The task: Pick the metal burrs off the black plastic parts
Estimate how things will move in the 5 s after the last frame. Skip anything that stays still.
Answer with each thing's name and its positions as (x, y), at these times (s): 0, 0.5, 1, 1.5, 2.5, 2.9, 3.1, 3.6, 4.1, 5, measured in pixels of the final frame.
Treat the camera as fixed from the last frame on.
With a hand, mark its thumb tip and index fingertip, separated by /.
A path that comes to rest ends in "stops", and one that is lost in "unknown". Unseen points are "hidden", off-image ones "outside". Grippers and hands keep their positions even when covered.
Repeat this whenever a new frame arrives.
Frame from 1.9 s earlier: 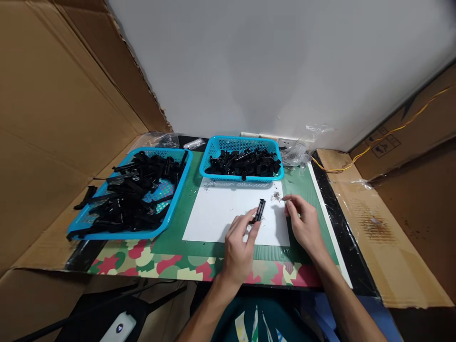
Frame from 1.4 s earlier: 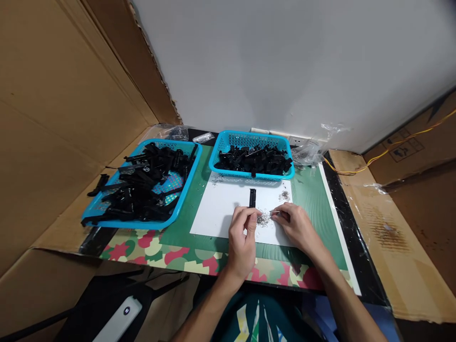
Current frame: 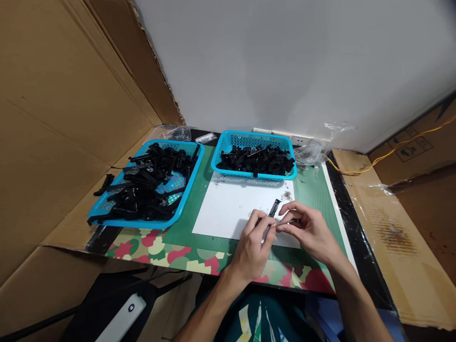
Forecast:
black plastic part: (273, 211) (270, 208) (271, 213) (275, 217) (286, 224) (287, 227) (288, 227) (284, 229) (285, 229) (289, 228)
thin metal pick tool: (294, 221) (293, 225) (291, 249) (293, 247) (299, 238) (302, 221) (304, 213) (292, 214) (294, 219) (292, 229)
left hand: (272, 226)/(278, 229) (270, 224)/(277, 223) (267, 227)/(267, 205) (268, 229)/(277, 210) (283, 231)/(284, 224) (283, 233)/(287, 227) (284, 234)/(287, 230) (282, 234)/(285, 236) (283, 233)/(286, 235) (285, 234)/(287, 233)
right hand: (278, 224)/(280, 217) (278, 222)/(277, 226) (282, 228)/(273, 233) (281, 229)/(274, 233) (295, 225)/(286, 227) (299, 218)/(287, 215) (295, 217)/(293, 214) (285, 221)/(285, 223) (286, 222)/(285, 228) (292, 231)/(287, 234)

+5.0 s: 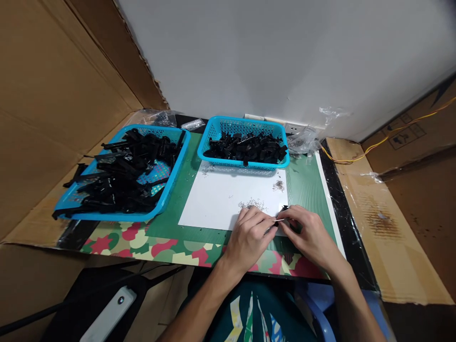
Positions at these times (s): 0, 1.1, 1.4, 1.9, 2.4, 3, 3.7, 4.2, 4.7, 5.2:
black plastic part: (279, 219) (279, 212) (281, 213) (281, 215) (276, 220) (276, 219) (273, 208) (225, 144) (234, 141) hidden
thin metal pick tool: (281, 219) (279, 243) (279, 243) (284, 221) (288, 203) (288, 190) (288, 178) (279, 178) (273, 184) (273, 184)
left hand: (275, 224)/(277, 224) (265, 224)/(274, 223) (267, 224)/(276, 223) (273, 222)/(278, 216) (272, 223)/(276, 224) (270, 223)/(275, 226) (267, 216)/(269, 211) (228, 147)/(230, 139) (234, 145)/(242, 136) (146, 154)/(142, 156)
right hand: (281, 221)/(276, 224) (283, 232)/(276, 226) (283, 233)/(276, 227) (301, 219)/(287, 211) (279, 210)/(277, 211) (278, 214)/(274, 219) (290, 175)/(286, 181) (277, 180)/(277, 186) (278, 183)/(274, 184) (275, 184)/(274, 185)

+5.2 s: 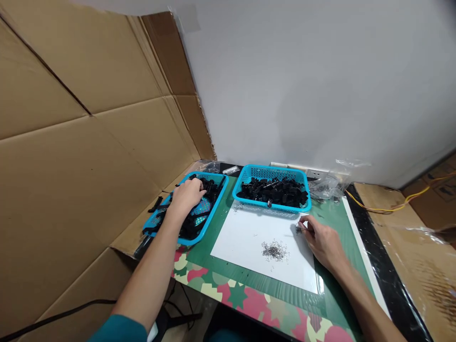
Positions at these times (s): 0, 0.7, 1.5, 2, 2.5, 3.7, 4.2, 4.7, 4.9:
black plastic part: hidden hidden (236, 213) (305, 259) (309, 262) (309, 260) (309, 259) (294, 238) (281, 239)
thin metal pick tool: (299, 224) (315, 216) (318, 223) (327, 254) hidden (324, 240) (325, 240) (324, 232) (323, 235)
left hand: (204, 190)/(201, 191) (205, 186)/(202, 180) (240, 214)/(245, 209) (312, 273)/(311, 257) (314, 280)/(311, 261) (315, 277)/(311, 260) (315, 274)/(312, 257) (297, 252)/(292, 240) (284, 248)/(282, 245)
right hand: (301, 224)/(301, 225) (309, 212)/(310, 219) (309, 218)/(309, 224) (320, 252)/(322, 258) (314, 252)/(316, 256) (312, 242)/(317, 246) (311, 242)/(315, 246) (322, 239)/(316, 238) (321, 239)/(315, 242)

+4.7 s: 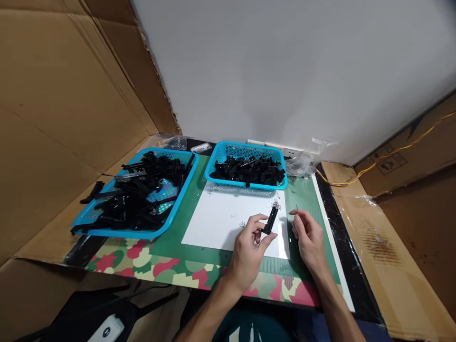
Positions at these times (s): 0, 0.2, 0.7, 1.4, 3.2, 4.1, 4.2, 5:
black plastic part: (271, 219) (259, 222) (248, 219) (263, 223) hidden hidden (267, 232) (277, 235)
thin metal pick tool: (297, 210) (296, 213) (274, 226) (279, 237) hidden hidden hidden (313, 276)
left hand: (274, 233)/(269, 221) (262, 231)/(260, 228) (247, 231)/(251, 225) (264, 235)/(266, 244) unknown
right hand: (296, 217)/(289, 216) (295, 217)/(289, 220) (270, 230)/(268, 230) (268, 236)/(265, 238) unknown

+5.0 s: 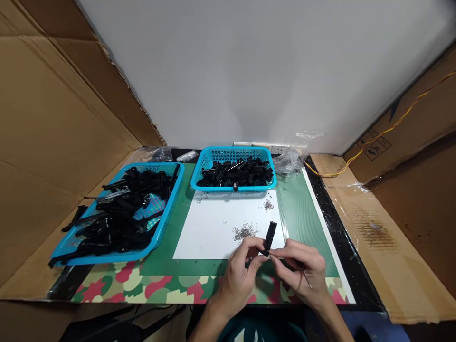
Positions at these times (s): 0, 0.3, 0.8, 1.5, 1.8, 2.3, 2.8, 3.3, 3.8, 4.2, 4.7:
black plastic part: (269, 238) (270, 240) (271, 246) (274, 243) (274, 244) (270, 249) (269, 249) (226, 186) hidden hidden hidden
thin metal pick tool: (306, 278) (309, 275) (307, 279) (290, 237) (285, 224) (291, 225) (296, 225) (301, 225) (310, 224) (304, 226) (301, 223)
left hand: (261, 252)/(262, 250) (262, 253)/(263, 252) (261, 252)/(262, 252) (269, 248)/(271, 244) (270, 250)/(272, 244) (268, 251)/(272, 249) (269, 250)/(274, 248) (221, 194)/(217, 189) (194, 179)/(196, 179) (156, 187)/(151, 192) (145, 178)/(144, 179)
right hand: (274, 257)/(268, 256) (274, 258)/(269, 258) (277, 256)/(267, 251) (285, 227)/(272, 219) (279, 231)/(275, 226) (270, 236)/(271, 238) (272, 239)/(270, 244) (297, 229)/(296, 222) (305, 229)/(301, 225) (296, 234)/(295, 225) (297, 229)/(294, 231)

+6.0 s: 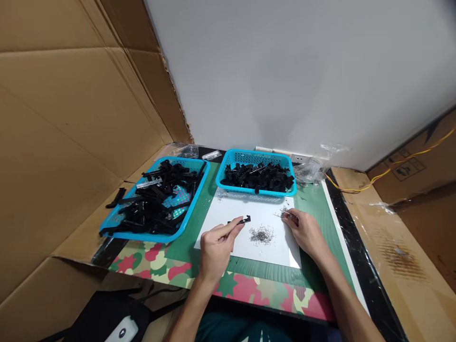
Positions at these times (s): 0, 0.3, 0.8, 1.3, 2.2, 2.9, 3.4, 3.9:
black plastic part: (239, 221) (236, 222) (255, 234) (273, 240) (290, 247) (291, 247) (291, 247) (288, 243)
thin metal pick tool: (287, 213) (288, 211) (293, 216) (291, 232) (309, 240) (308, 244) (306, 242) (303, 235)
left hand: (241, 226)/(241, 217) (239, 226)/(240, 219) (260, 235)/(259, 234) (284, 240)/(281, 248) (280, 252)/(292, 246) (284, 253)/(292, 251) (283, 253)/(291, 250) (289, 254)/(293, 244)
right hand: (286, 217)/(284, 221) (288, 212)/(288, 217) (290, 219)/(290, 227) (287, 235)/(284, 242) (300, 239)/(300, 245) (298, 240)/(302, 249) (302, 244)/(299, 243) (308, 231)/(305, 234)

